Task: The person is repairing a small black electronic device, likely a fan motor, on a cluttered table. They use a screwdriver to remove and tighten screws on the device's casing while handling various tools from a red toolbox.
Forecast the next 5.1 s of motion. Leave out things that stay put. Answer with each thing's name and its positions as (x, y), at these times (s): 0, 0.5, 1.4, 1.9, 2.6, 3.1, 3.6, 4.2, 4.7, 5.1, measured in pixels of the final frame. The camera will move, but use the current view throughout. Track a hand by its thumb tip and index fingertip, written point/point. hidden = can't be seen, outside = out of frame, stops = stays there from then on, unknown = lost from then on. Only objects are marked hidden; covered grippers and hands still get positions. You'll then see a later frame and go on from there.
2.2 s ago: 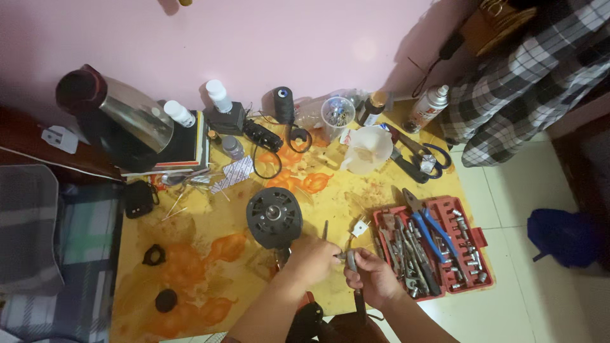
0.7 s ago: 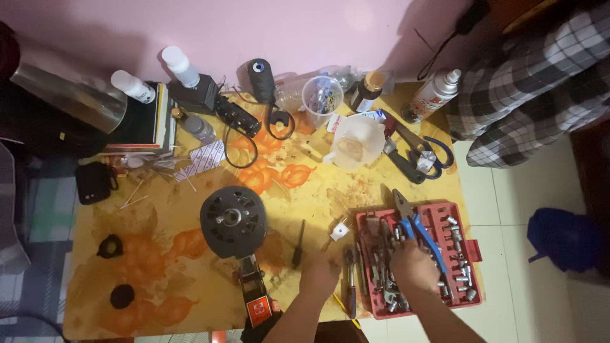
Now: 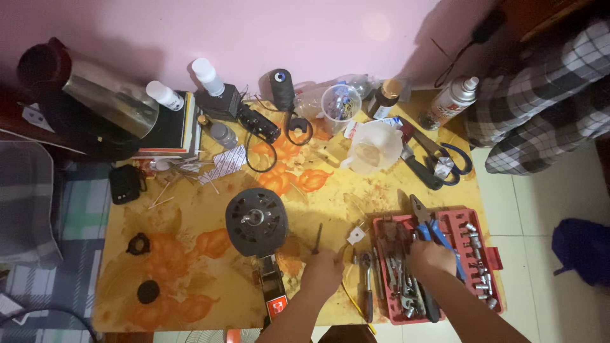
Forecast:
black-handled socket driver: hidden (403, 253) (260, 260) (278, 244) (307, 235) (302, 236) (291, 234) (285, 215) (278, 210) (263, 220)
left hand: (342, 265)/(337, 262) (368, 238)/(370, 230) (248, 212)/(248, 196) (229, 176)/(235, 180) (253, 267)/(225, 199) (256, 265)/(231, 198) (257, 269)/(231, 200) (256, 272)/(227, 202) (262, 265)/(230, 199) (263, 265)/(231, 199)
right hand: (414, 257)/(419, 256) (406, 241)/(412, 231) (257, 228)/(259, 217) (259, 245)/(258, 216) (309, 241)/(308, 233) (300, 240)/(304, 233) (285, 237)/(289, 226) (288, 212)/(297, 217) (283, 211)/(295, 216) (277, 230)/(280, 221)

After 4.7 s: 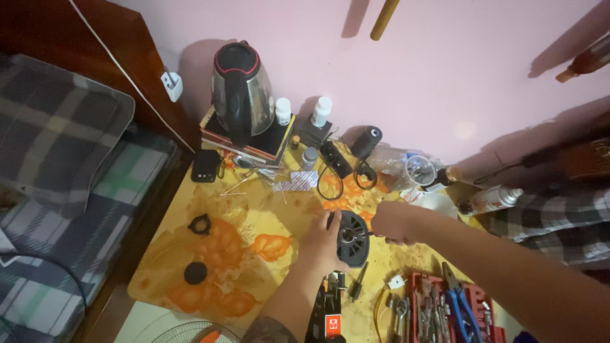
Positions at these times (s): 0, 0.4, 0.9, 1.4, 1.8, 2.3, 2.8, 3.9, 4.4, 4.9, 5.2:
black-handled socket driver: (374, 233) (376, 236) (378, 233) (382, 234) (369, 235) (371, 231) (388, 238) (380, 239) (375, 248) (377, 233) (377, 234)
right hand: (380, 235)/(388, 242) (392, 247)/(389, 241) (383, 227)/(390, 234) (382, 234)/(390, 229) (394, 253)/(394, 249) (393, 248)/(395, 245) (395, 231)/(397, 242) (395, 247)/(400, 246) (396, 275)/(379, 248) (387, 224)/(385, 236) (400, 235)/(401, 234)

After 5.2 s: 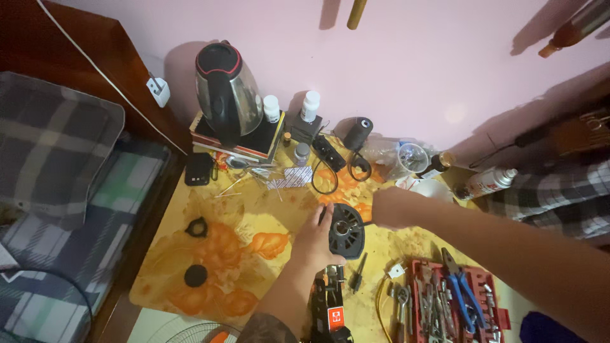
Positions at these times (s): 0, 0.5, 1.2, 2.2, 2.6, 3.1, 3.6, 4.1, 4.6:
right hand: (394, 221)/(395, 221) (379, 213)/(381, 223) (392, 220)/(383, 225) (392, 246)/(388, 240) (383, 221)/(391, 226) (385, 212)/(382, 219) (382, 224)/(380, 223) (393, 236)/(382, 232) (382, 221)/(389, 233)

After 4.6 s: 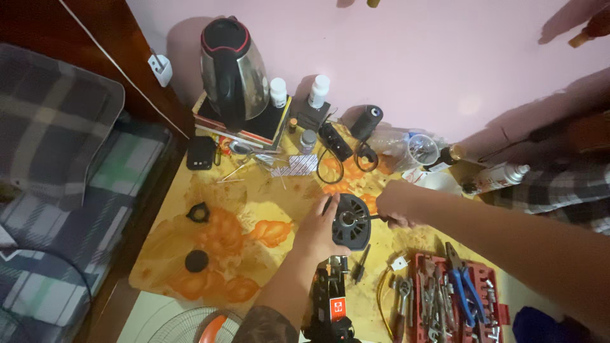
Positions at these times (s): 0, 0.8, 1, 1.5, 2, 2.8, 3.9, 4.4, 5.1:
black-handled socket driver: (380, 216) (374, 215) (375, 219) (368, 219) (361, 219) (376, 214) (383, 213) (378, 212) (395, 218)
right hand: (386, 214)/(393, 226) (392, 223)/(394, 221) (396, 234)/(393, 223) (376, 237)/(376, 235) (396, 229)/(391, 225) (378, 201)/(388, 207) (388, 206)/(393, 215) (383, 206)/(390, 215) (401, 217)/(401, 221)

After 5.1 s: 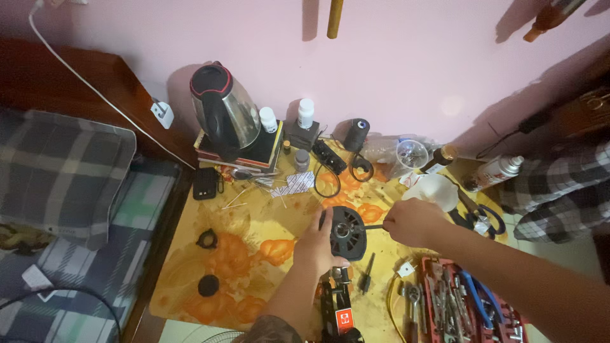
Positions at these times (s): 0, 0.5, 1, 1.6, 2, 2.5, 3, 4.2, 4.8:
black-handled socket driver: (383, 227) (383, 229) (378, 229) (381, 227) (382, 226) (384, 224) (388, 226) (384, 281) (378, 273)
right hand: (388, 225)/(390, 229) (390, 229)/(392, 234) (394, 240)/(395, 238) (378, 230)/(378, 228) (377, 231)/(376, 223) (388, 225)/(387, 218) (391, 230)/(388, 223) (378, 287)/(392, 282) (365, 274)/(372, 279)

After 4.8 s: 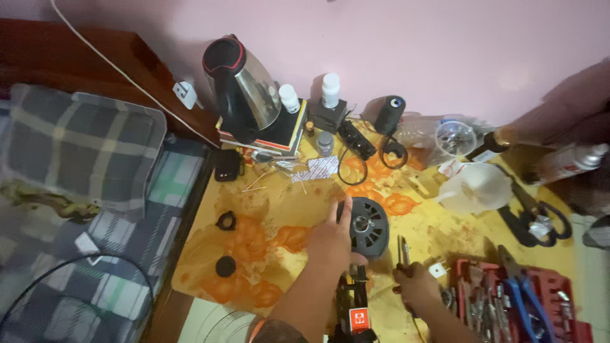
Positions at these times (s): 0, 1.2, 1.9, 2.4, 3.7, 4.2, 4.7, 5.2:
black-handled socket driver: (408, 272) (414, 285) stops
small black screwdriver: (399, 259) (400, 233) (402, 222) (401, 223) hidden hidden hidden hidden
right hand: (393, 271)/(401, 276) (401, 228)/(405, 226) (396, 218)/(408, 221) (394, 221)/(402, 219) (403, 231)/(407, 228) (400, 233)/(401, 228) (383, 230)/(391, 222) (377, 226)/(396, 222)

